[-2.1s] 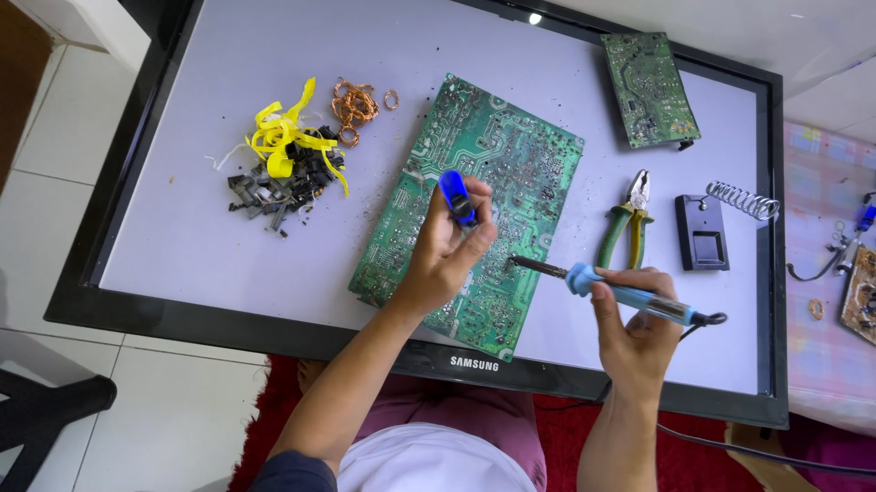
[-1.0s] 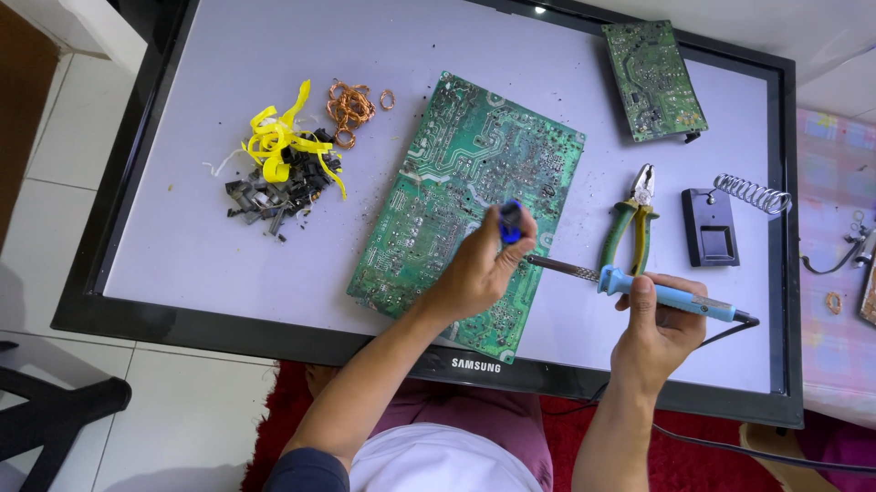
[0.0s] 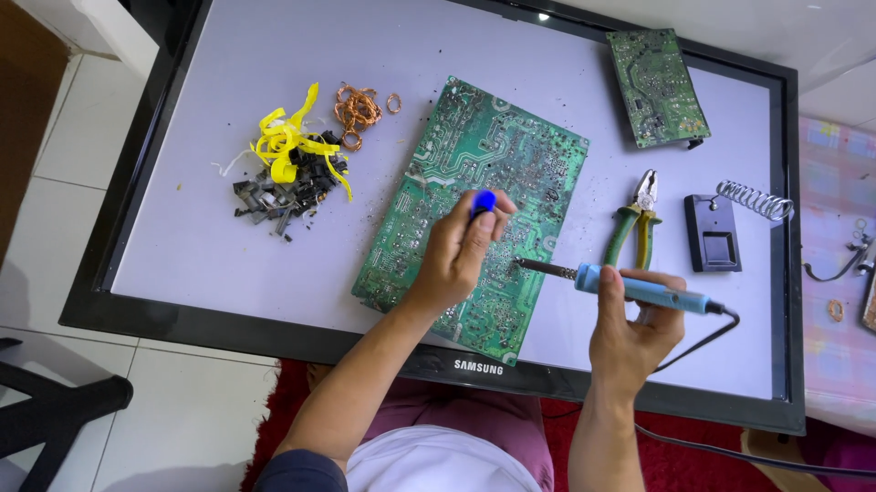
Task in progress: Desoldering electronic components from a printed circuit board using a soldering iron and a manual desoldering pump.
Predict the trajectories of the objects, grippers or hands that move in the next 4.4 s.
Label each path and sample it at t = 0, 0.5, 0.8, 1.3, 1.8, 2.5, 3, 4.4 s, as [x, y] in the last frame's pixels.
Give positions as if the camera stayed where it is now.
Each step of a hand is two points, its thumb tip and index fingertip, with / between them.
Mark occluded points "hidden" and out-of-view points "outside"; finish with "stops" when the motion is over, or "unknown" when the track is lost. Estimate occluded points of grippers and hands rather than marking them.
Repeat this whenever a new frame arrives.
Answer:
light blue soldering iron: [613, 283] [616, 254] [627, 268] [648, 291] [636, 292] [583, 275] [575, 278] [638, 246]
blue and silver desoldering pump: [482, 209] [478, 197] [499, 201] [513, 216] [452, 199] [462, 234] [414, 180] [343, 207]
left hand: [490, 221]/[513, 218] [507, 211]/[510, 187] [525, 212]/[526, 192] [534, 229]/[540, 214] [475, 200]/[476, 186] [457, 232]/[486, 256] [396, 150]/[415, 151] [362, 185]/[360, 174]
right hand: [605, 264]/[623, 274] [599, 237]/[622, 241] [640, 255]/[641, 266] [670, 282]/[671, 293] [652, 281]/[655, 291] [616, 290]/[606, 295] [590, 304]/[583, 286] [645, 262]/[644, 238]

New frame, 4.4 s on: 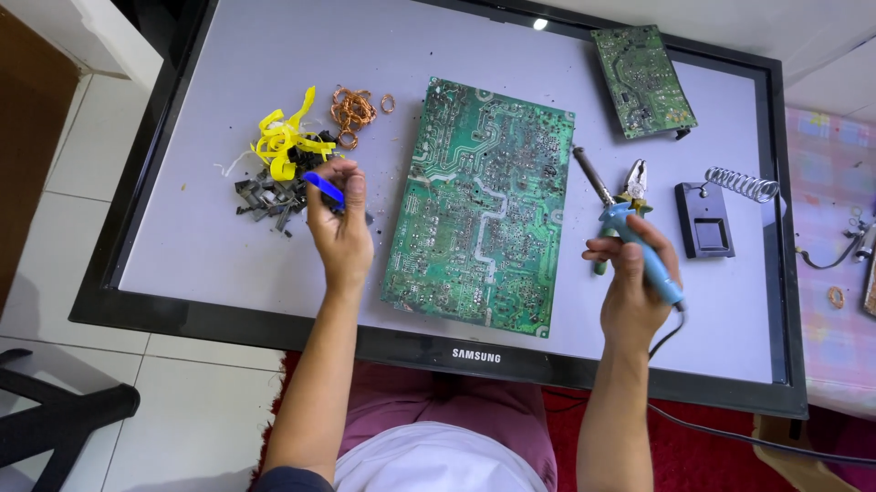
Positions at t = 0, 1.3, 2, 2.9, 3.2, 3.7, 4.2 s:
light blue soldering iron: [624, 227] [601, 227] [609, 236] [603, 236] [601, 233] [603, 225] [608, 198]
blue and silver desoldering pump: [337, 198] [357, 196] [367, 194] stops
left hand: [354, 176]/[352, 166] [365, 191]/[372, 179] [382, 189]/[385, 186] [383, 192]/[386, 189] [381, 194]/[384, 191] [387, 193]/[390, 192] [389, 194]/[391, 193]
right hand: [631, 241]/[630, 219] [646, 200]/[600, 213] [656, 217]/[622, 228] [646, 214]/[624, 226] [636, 210]/[616, 223] [640, 198]/[622, 211] [642, 166]/[625, 183]

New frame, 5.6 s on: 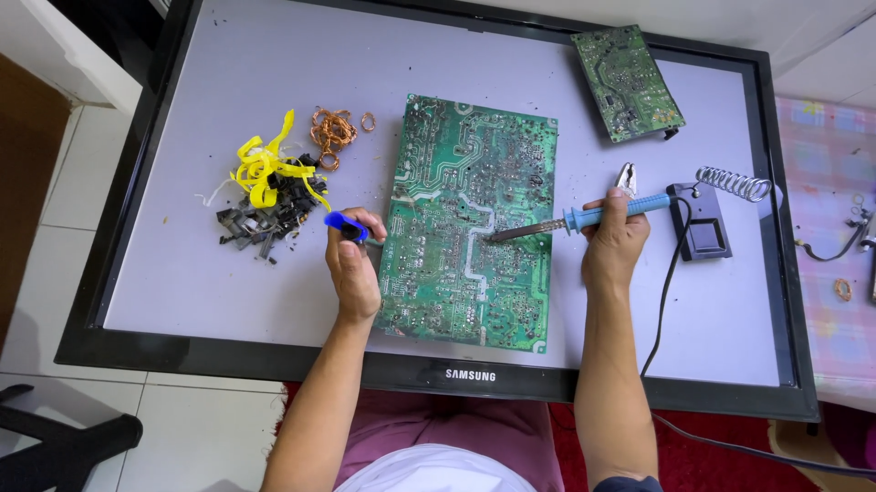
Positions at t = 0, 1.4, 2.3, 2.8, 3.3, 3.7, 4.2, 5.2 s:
light blue soldering iron: [583, 219] [590, 230] [610, 220] [608, 226] [601, 227] [597, 230] [595, 243] [596, 233]
blue and silver desoldering pump: [355, 232] [459, 192] [478, 204] [454, 220] [450, 215] [451, 213] [447, 204] [458, 208]
left hand: [341, 243]/[370, 225] [481, 202]/[483, 190] [499, 215]/[498, 205] [463, 231]/[476, 234] [455, 221]/[472, 241] [458, 220]/[476, 230] [473, 210]/[467, 197] [481, 214]/[481, 203]
right hand: [615, 189]/[591, 205] [618, 199]/[605, 216] [653, 196]/[628, 211] [648, 199]/[627, 213] [641, 199]/[622, 210] [632, 201]/[619, 212] [615, 225]/[611, 236] [623, 204]/[615, 218]

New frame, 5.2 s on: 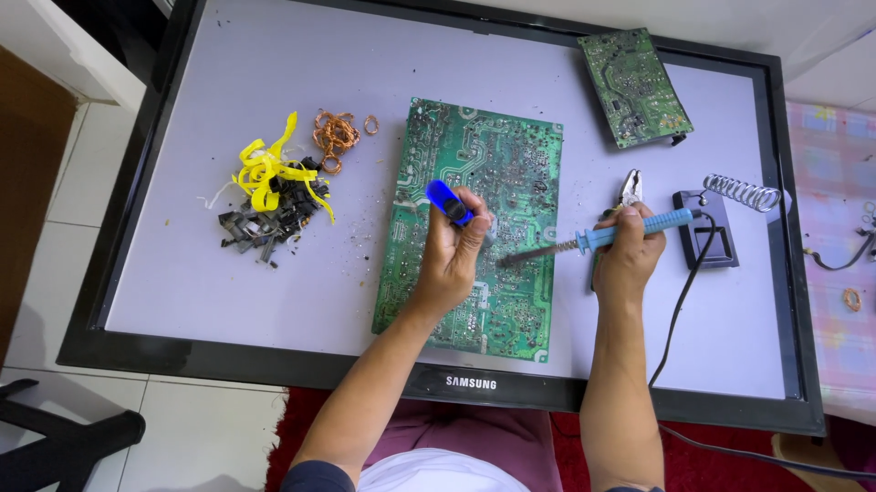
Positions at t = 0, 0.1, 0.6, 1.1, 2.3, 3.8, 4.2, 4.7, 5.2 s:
light blue soldering iron: [598, 238] [598, 239] [604, 239] [607, 230] [594, 231] [591, 228] [575, 234] [573, 229] [559, 231]
blue and silver desoldering pump: [458, 212] [460, 211] [492, 224] [432, 201] [409, 208] [389, 208] stops
left hand: [482, 218]/[481, 207] [488, 221]/[484, 209] [517, 235]/[513, 225] [459, 208]/[461, 206] [405, 205]/[433, 213] [384, 199]/[410, 204] [385, 200]/[411, 207] [391, 201]/[416, 209] [393, 201]/[418, 210]
right hand: [626, 209]/[618, 223] [630, 206]/[622, 219] [635, 209]/[628, 218] [647, 206]/[635, 216] [629, 206]/[618, 219] [616, 202]/[617, 216] [597, 208]/[600, 222] [598, 206]/[598, 220] [583, 210]/[587, 225]

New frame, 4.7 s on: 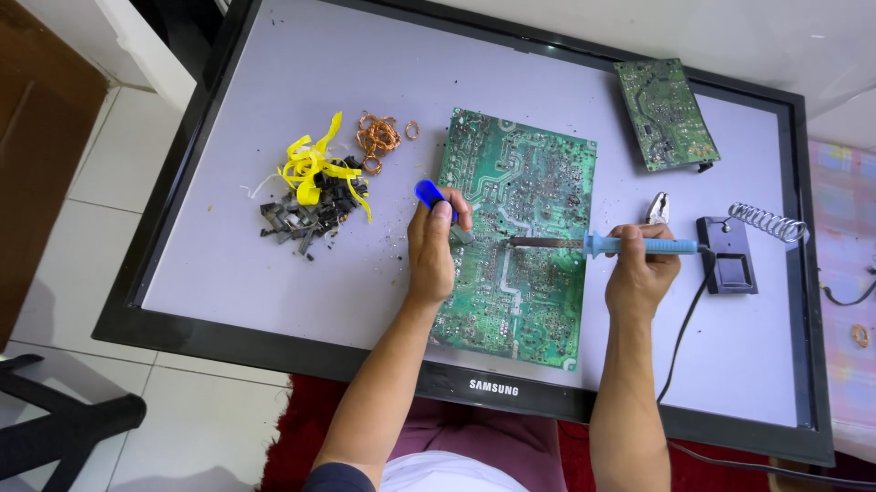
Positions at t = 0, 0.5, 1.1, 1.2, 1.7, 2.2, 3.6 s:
blue and silver desoldering pump: [443, 210] [444, 209] [439, 207] [438, 205] [484, 193] [495, 205] [462, 207]
left hand: [443, 204]/[464, 213] [445, 204]/[466, 214] [436, 199]/[458, 208] [434, 198]/[455, 203] [510, 206]/[506, 196] [514, 214]/[519, 212] [468, 210]/[486, 220]
right hand: [632, 224]/[630, 238] [618, 226]/[619, 241] [616, 226]/[616, 240] [614, 228]/[615, 240] [633, 223]/[634, 237] stops

